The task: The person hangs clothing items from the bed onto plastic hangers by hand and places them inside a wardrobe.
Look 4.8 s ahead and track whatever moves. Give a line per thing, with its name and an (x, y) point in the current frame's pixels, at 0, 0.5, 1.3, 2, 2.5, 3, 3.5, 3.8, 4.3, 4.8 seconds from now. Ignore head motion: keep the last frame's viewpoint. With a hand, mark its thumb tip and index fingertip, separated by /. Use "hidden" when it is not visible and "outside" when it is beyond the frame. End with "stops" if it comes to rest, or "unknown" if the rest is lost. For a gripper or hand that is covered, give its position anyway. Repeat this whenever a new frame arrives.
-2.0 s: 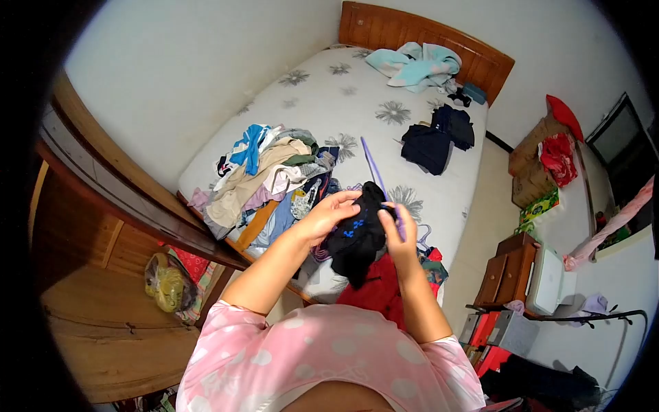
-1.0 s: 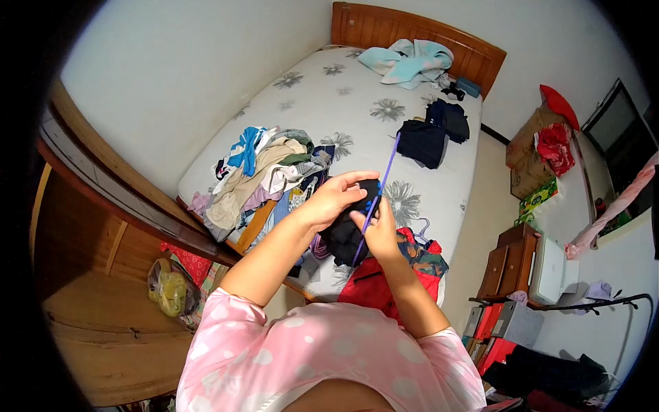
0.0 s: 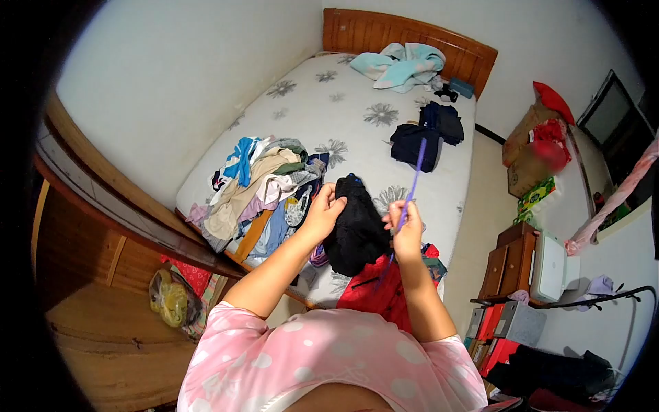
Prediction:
black pants with blue print: (356, 229) (354, 251) (357, 205) (365, 227) (359, 225) (344, 216) (344, 212) (354, 220) (354, 194) (367, 240)
purple plastic hanger: (410, 196) (363, 195) (435, 174) (425, 217) (417, 216) (403, 220) (382, 231) (382, 232) (396, 230) (404, 240)
left hand: (347, 199)/(346, 190) (353, 215)/(348, 207) (293, 161)/(283, 158) (321, 198)/(326, 196) (326, 184)/(336, 191) (318, 170)/(331, 175) (315, 168)/(328, 170) (349, 202)/(348, 193) (369, 247)/(389, 240) (357, 231)/(359, 219)
right hand: (392, 204)/(391, 204) (359, 227)/(365, 208) (433, 197)/(434, 180) (425, 223)/(426, 211) (409, 230)/(415, 218) (424, 237)/(418, 235) (400, 245)/(396, 242) (388, 237)/(385, 235) (396, 229)/(389, 226) (398, 229)/(397, 223)

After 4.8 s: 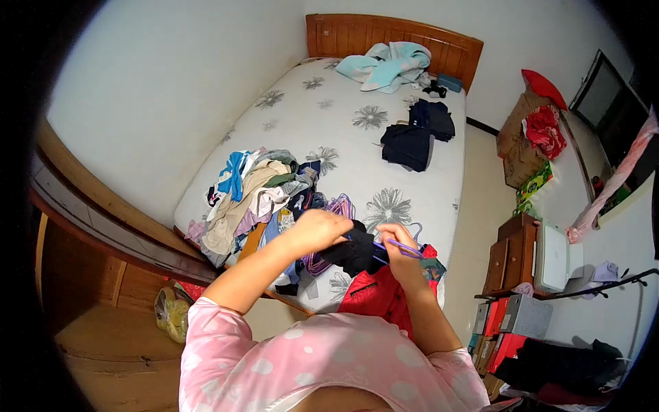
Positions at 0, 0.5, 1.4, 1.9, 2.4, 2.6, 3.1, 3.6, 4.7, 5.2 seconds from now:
black pants with blue print: (352, 250) (362, 255) (332, 227) (326, 235) (342, 248) (338, 252) (331, 268) (310, 280) (353, 368) (394, 327)
purple plastic hanger: (389, 247) (379, 218) (364, 176) (330, 184) (328, 212) (322, 215) (322, 230) (312, 230) (408, 334) (399, 287)
left hand: (342, 241)/(343, 229) (367, 247)/(366, 222) (313, 188)/(312, 177) (274, 190)/(279, 185) (292, 216)/(293, 209) (291, 219)/(294, 211) (297, 234)/(299, 225) (255, 245)/(250, 237) (302, 320)/(315, 315) (388, 292)/(393, 289)
right hand: (383, 237)/(381, 231) (373, 216)/(377, 203) (331, 245)/(342, 230) (409, 238)/(403, 234) (435, 227)/(428, 224) (409, 230)/(410, 220) (385, 248)/(391, 238) (373, 254)/(380, 248) (447, 378)/(458, 377) (428, 324)/(434, 326)

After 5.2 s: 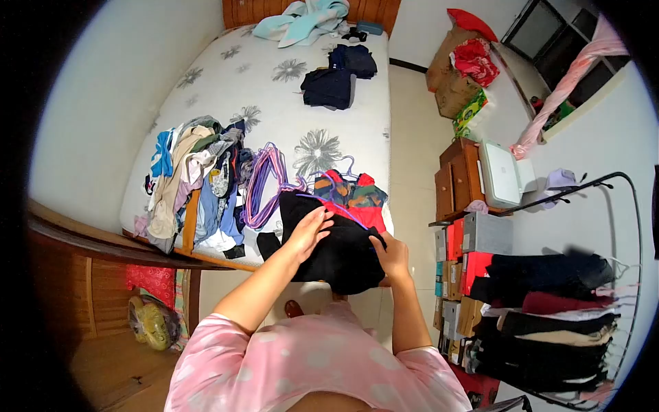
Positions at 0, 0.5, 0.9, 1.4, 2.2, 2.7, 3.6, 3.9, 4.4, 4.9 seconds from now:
black pants with blue print: (338, 249) (344, 229) (338, 218) (330, 219) (310, 261) (235, 386) outside outside (190, 403) (183, 405)
purple plastic hanger: (332, 204) (319, 195) (311, 189) (308, 195) (279, 242) (191, 372) outside outside outside (126, 410)
red and camouflage vest on hanger: (353, 201) (353, 201) (338, 205) (337, 214) (328, 216) (218, 341) (149, 388) (166, 372) (180, 368) (187, 368)
white garment on hanger: hidden hidden hidden hidden (335, 202) (216, 339) (127, 380) (222, 371) (233, 364) (239, 366)
left hand: (320, 212)/(327, 210) (316, 190)/(320, 194) (308, 187)/(312, 191) (304, 195)/(308, 199) (272, 238)/(279, 241) (183, 376)/(191, 373) outside outside outside/(131, 411) (122, 411)/(117, 410)
right hand: (373, 238)/(381, 241) (364, 210)/(366, 214) (354, 183)/(361, 172) (355, 191)/(361, 181) (355, 200)/(364, 192) (244, 348)/(239, 330) (140, 382)/(130, 366) (156, 367)/(144, 356) (169, 360)/(157, 349) (173, 361)/(161, 350)

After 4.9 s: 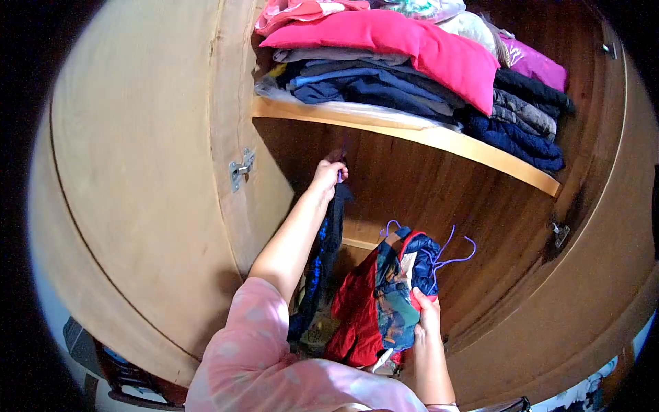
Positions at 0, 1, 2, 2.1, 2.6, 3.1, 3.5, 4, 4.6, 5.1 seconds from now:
black pants with blue print: (322, 257) (349, 243) (297, 181) stops
purple plastic hanger: (341, 170) (359, 158) hidden hidden hidden hidden hidden hidden hidden hidden
red and camouflage vest on hanger: (383, 297) (388, 292) (392, 292) (397, 287) (376, 277) (369, 277) (363, 272) (348, 212) (334, 209) (331, 211)
white garment on hanger: (387, 360) (385, 364) (378, 365) (376, 368) (394, 304) (385, 309) (383, 327) (375, 312) (380, 306) (376, 299)
left hand: (344, 163)/(346, 157) (378, 203)/(380, 183) (385, 266)/(384, 232) (398, 308)/(393, 267) (383, 298)/(370, 266) (357, 296)/(361, 272) (350, 283)/(355, 261) (340, 188)/(345, 174) (331, 176)/(327, 156) (320, 172)/(321, 159)
right hand: (416, 289)/(420, 279) (409, 282)/(414, 275) (410, 279)/(416, 273) (408, 278)/(415, 270) (385, 283)/(379, 266) (377, 303)/(384, 269) (401, 293)/(400, 265) (407, 289)/(408, 261) (408, 288)/(409, 262) (399, 274)/(398, 250)

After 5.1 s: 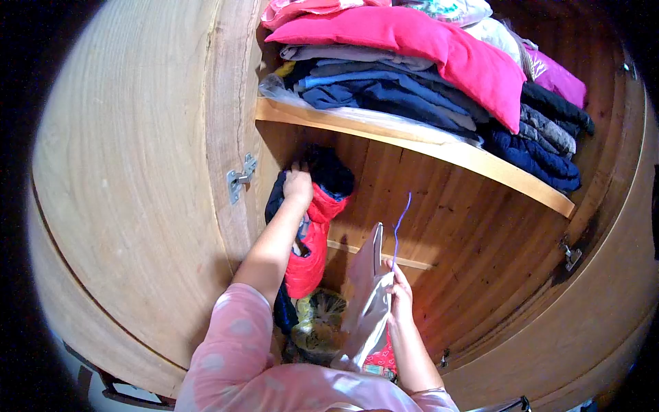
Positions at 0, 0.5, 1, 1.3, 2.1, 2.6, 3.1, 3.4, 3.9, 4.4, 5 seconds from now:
red and camouflage vest on hanger: (317, 218) (314, 213) (298, 188) stops
white garment on hanger: (367, 301) (342, 264) (311, 252) (307, 251) (462, 371) stops
beige knit garment: hidden hidden hidden hidden hidden hidden (506, 390) (506, 390) (506, 390) (514, 386) (534, 401)
left hand: (303, 179)/(304, 164) (309, 198)/(318, 177) (302, 198)/(306, 182) (303, 198)/(301, 184) (358, 250)/(365, 233) (440, 387)/(460, 379) outside outside outside/(522, 408) (516, 398)/(515, 394) outside
right hand: (388, 291)/(386, 263) (358, 203)/(365, 182) (312, 186)/(319, 173) (305, 190)/(313, 175) (350, 244)/(353, 229) (444, 387)/(451, 374) outside outside outside outside outside

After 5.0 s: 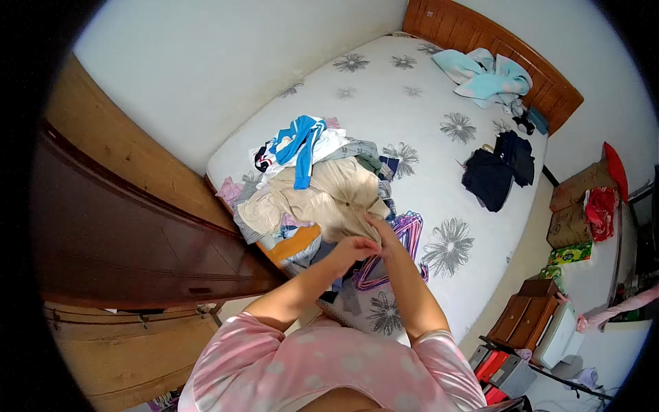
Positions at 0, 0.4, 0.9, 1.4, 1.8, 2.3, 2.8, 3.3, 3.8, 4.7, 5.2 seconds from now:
beige knit garment: (329, 198) (348, 219) (438, 331) (452, 349) (429, 330) (385, 315) (376, 301) (374, 308) (363, 328) (299, 378) (347, 408)
purple plastic hanger: hidden hidden hidden hidden hidden hidden (396, 252) (404, 251) (455, 325) (396, 389) (425, 397)
left hand: (372, 252)/(376, 249) (356, 239)/(357, 227) (458, 314)/(457, 311) (444, 309)/(444, 302) (415, 304)/(420, 293) (366, 291)/(367, 292) (352, 297)/(354, 297) (351, 306)/(353, 307) (347, 295)/(353, 291) (339, 404)/(355, 393) (363, 362)/(370, 356)
right hand: (367, 213)/(358, 212) (403, 251)/(400, 241) (486, 346)/(484, 338) (472, 348)/(471, 338) (456, 328)/(453, 316) (407, 302)/(403, 301) (396, 272)/(396, 278) (402, 272)/(399, 275) (444, 350)/(436, 356) (378, 390)/(361, 389) (411, 402)/(396, 399)

